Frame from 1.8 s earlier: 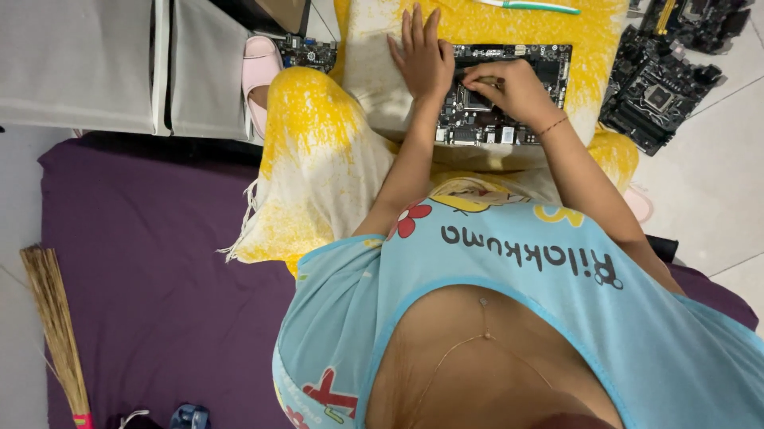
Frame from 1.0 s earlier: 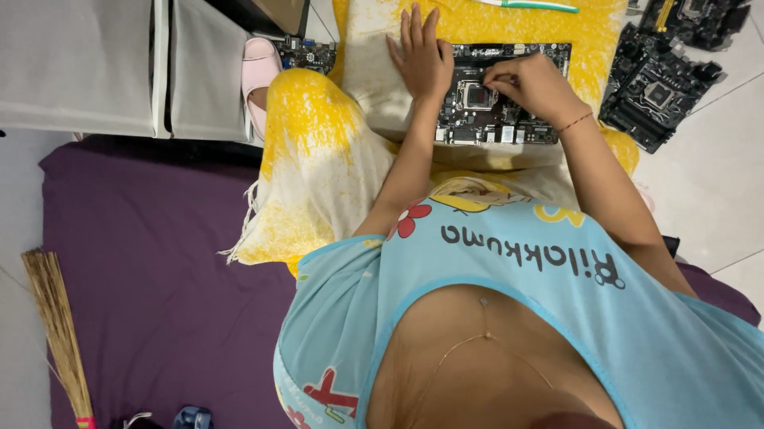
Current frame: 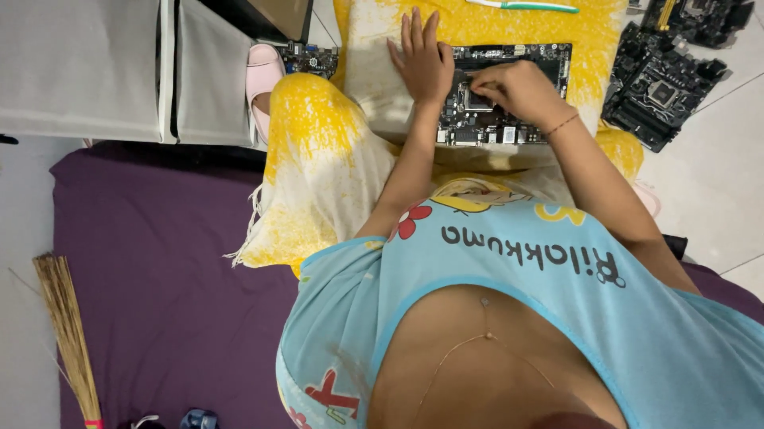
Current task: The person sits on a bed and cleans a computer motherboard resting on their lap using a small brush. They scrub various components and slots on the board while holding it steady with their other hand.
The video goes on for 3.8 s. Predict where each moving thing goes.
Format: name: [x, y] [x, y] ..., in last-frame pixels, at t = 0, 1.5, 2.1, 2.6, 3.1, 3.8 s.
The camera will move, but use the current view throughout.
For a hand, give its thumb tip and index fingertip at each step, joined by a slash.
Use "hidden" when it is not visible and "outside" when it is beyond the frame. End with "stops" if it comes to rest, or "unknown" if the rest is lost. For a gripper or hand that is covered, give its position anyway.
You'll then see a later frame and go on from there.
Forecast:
small wooden-handled brush: [489, 87] [491, 70] [468, 90] [481, 96] [521, 71] [516, 48]
right hand: [476, 93]/[470, 87] [472, 80]/[469, 77] [456, 99]/[454, 95] [470, 108]/[473, 110] [500, 86]/[507, 83] [501, 56]/[516, 54]

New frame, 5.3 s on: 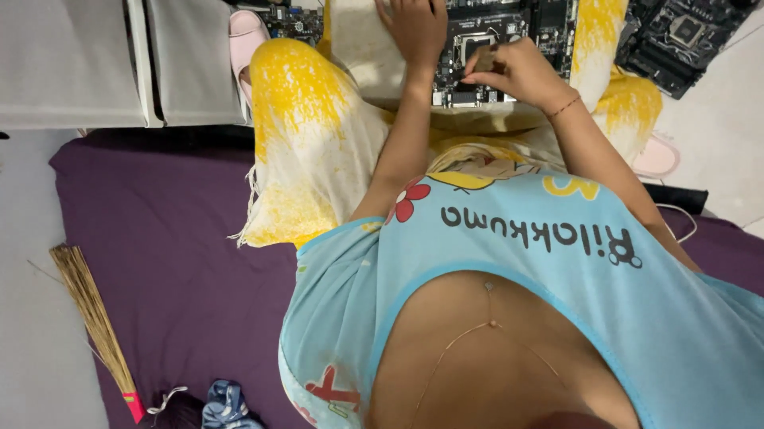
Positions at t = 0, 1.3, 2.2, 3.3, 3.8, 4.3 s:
small wooden-handled brush: [482, 62] [482, 56] [506, 59] [523, 39] [474, 71] [480, 57]
right hand: [468, 83]/[466, 74] [464, 82]/[469, 76] [492, 84]/[494, 78] [505, 59]/[512, 51] [463, 90]/[467, 80] [472, 82]/[485, 69]

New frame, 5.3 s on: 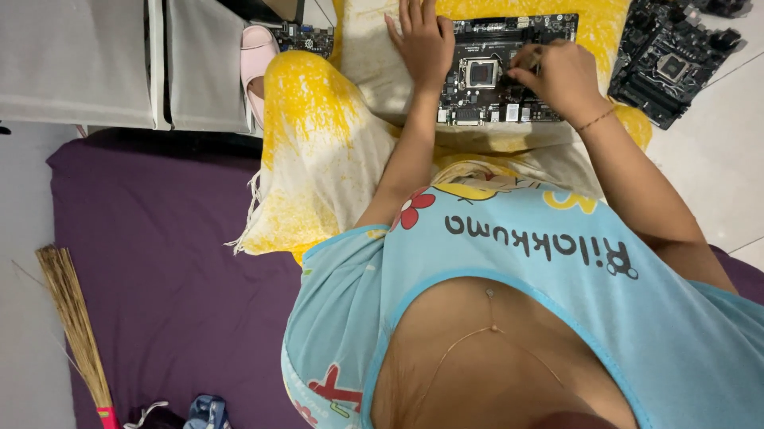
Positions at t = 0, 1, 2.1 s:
small wooden-handled brush: [528, 61] [514, 32] [517, 30]
right hand: [506, 70]/[516, 68] [497, 52]/[502, 49] [495, 37]/[508, 42]

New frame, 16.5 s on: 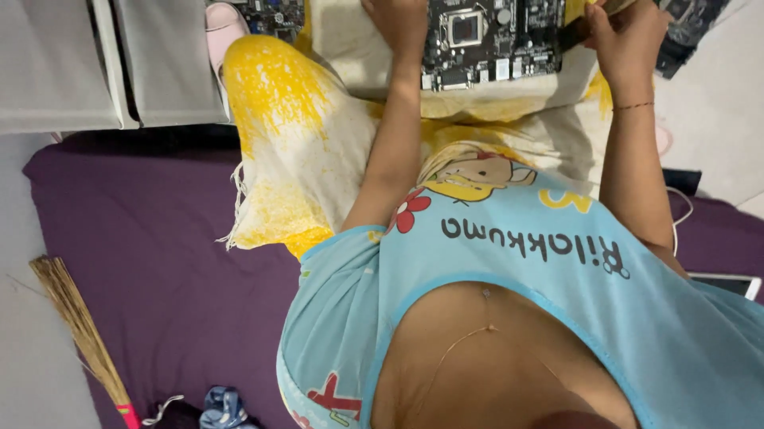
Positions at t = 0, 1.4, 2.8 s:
small wooden-handled brush: [592, 20] outside [585, 6]
right hand: outside/[591, 25] outside [567, 2]/[579, 11]

